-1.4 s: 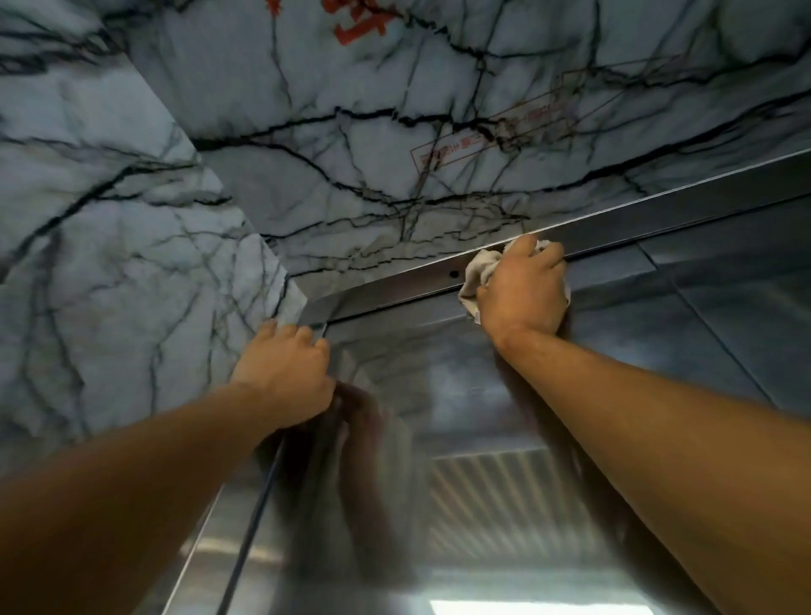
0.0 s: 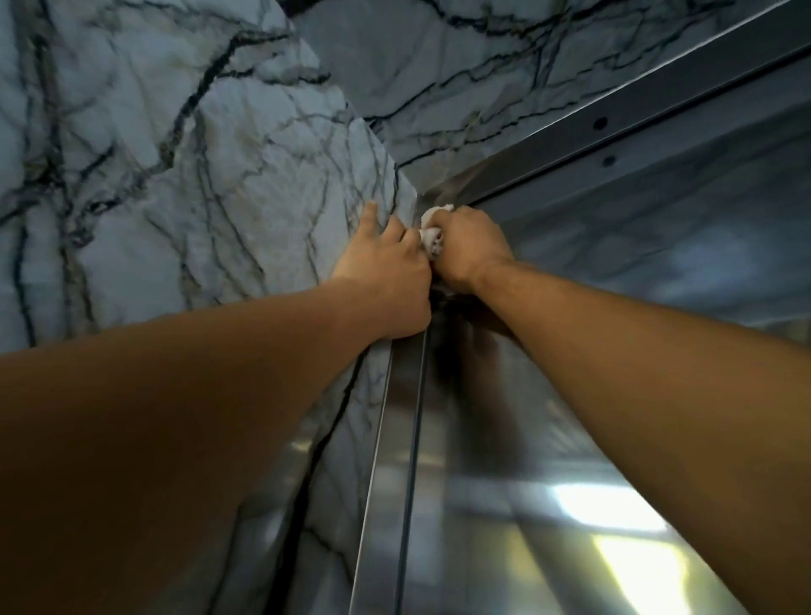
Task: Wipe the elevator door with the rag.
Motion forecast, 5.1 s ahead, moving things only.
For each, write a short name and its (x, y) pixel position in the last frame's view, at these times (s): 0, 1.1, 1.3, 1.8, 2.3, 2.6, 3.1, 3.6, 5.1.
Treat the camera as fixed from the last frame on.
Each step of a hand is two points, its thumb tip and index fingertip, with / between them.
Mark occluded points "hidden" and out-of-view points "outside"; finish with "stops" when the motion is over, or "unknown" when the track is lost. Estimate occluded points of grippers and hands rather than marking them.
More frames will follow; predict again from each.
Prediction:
crumpled beige rag: (435, 231) (425, 401) (426, 464) outside outside outside hidden hidden hidden
left hand: (425, 290)/(416, 241) (350, 555)/(338, 444) outside/(331, 542) outside unknown
right hand: (427, 246)/(429, 234) (420, 464)/(416, 395) (414, 527)/(408, 468) outside outside outside unknown

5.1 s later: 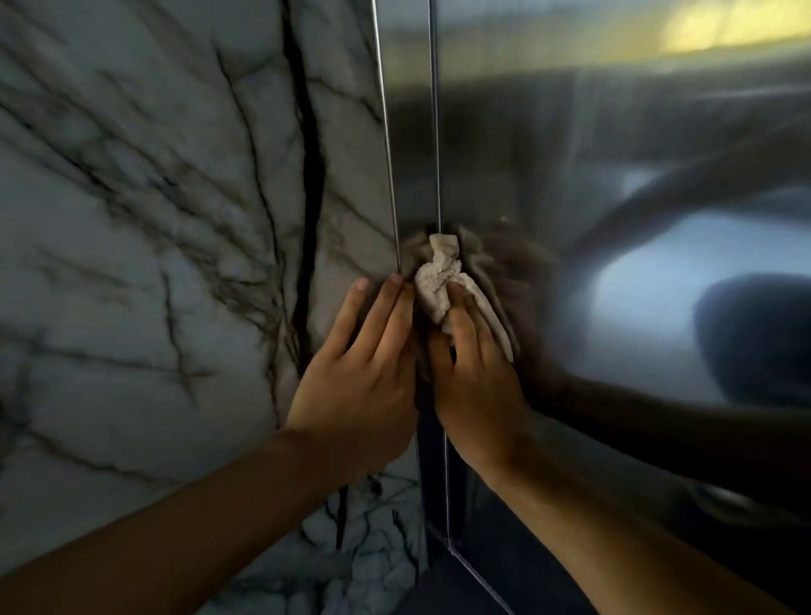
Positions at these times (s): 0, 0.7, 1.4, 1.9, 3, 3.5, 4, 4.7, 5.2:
crumpled beige rag: (446, 288) (446, 491) (451, 563) outside outside outside outside outside outside
left hand: (416, 379)/(411, 305) (415, 573)/(410, 509) outside/(411, 610) outside outside outside outside outside outside
right hand: (427, 337)/(436, 296) (450, 520)/(443, 493) (450, 579)/(446, 555) outside outside outside outside outside outside

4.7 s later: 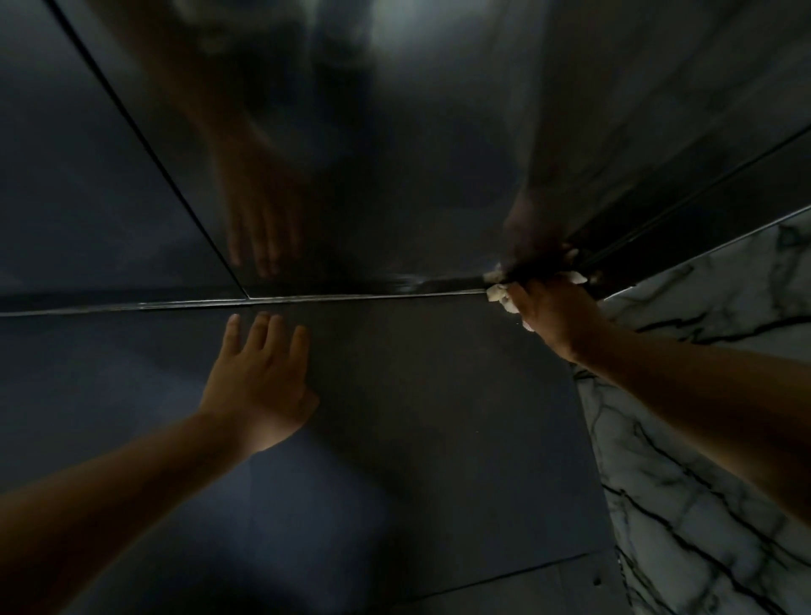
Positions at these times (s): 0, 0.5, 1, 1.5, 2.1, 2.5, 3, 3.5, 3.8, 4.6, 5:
crumpled beige rag: (516, 297) (515, 303) (564, 326) hidden hidden hidden hidden hidden hidden hidden hidden
left hand: (315, 395)/(297, 329) (318, 364)/(301, 302) (477, 436)/(423, 315) unknown
right hand: (530, 306)/(521, 292) (514, 329)/(525, 294) (558, 319)/(596, 259) unknown

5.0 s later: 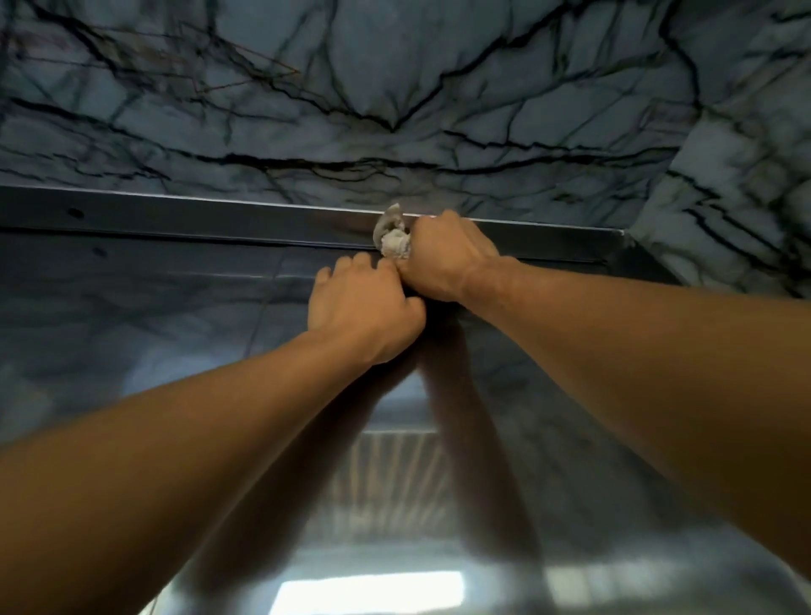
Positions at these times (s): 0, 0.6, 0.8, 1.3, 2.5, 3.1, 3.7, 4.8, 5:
crumpled beige rag: (395, 237) (553, 249) (565, 244) (568, 250) (748, 483) outside hidden hidden hidden
left hand: (408, 297)/(384, 283) (594, 312)/(548, 292) (614, 307)/(563, 287) (608, 314)/(556, 287) outside/(691, 526) unknown
right hand: (395, 252)/(403, 255) (559, 272)/(554, 262) (571, 262)/(568, 255) (567, 282)/(564, 264) (760, 542)/(810, 532) outside unknown

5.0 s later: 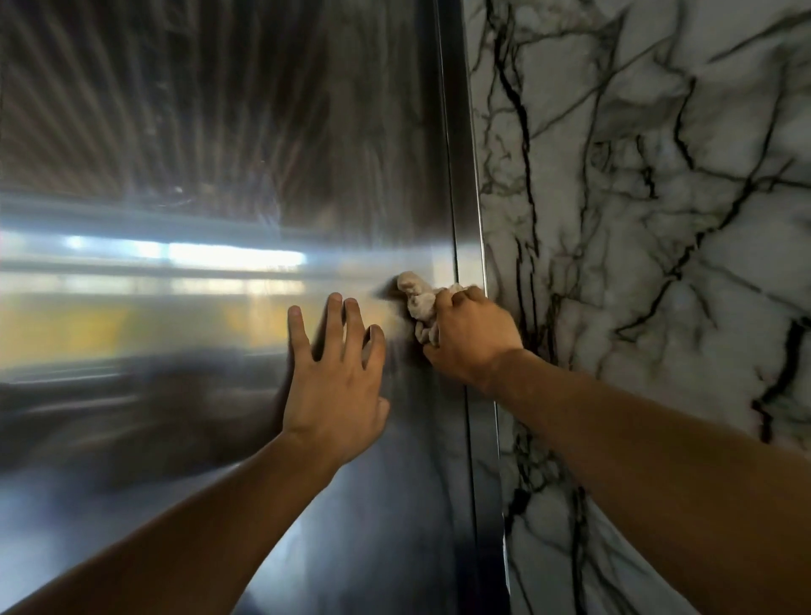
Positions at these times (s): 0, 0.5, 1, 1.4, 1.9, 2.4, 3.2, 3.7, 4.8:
crumpled beige rag: (424, 306) (435, 405) (444, 531) outside outside outside outside outside (376, 482)
left hand: (385, 394)/(367, 324) (400, 498)/(394, 425) outside/(418, 595) outside outside outside outside outside (326, 507)/(335, 440)
right hand: (425, 333)/(443, 299) (443, 449)/(456, 410) (460, 581)/(467, 551) outside outside outside outside outside (374, 434)/(340, 452)

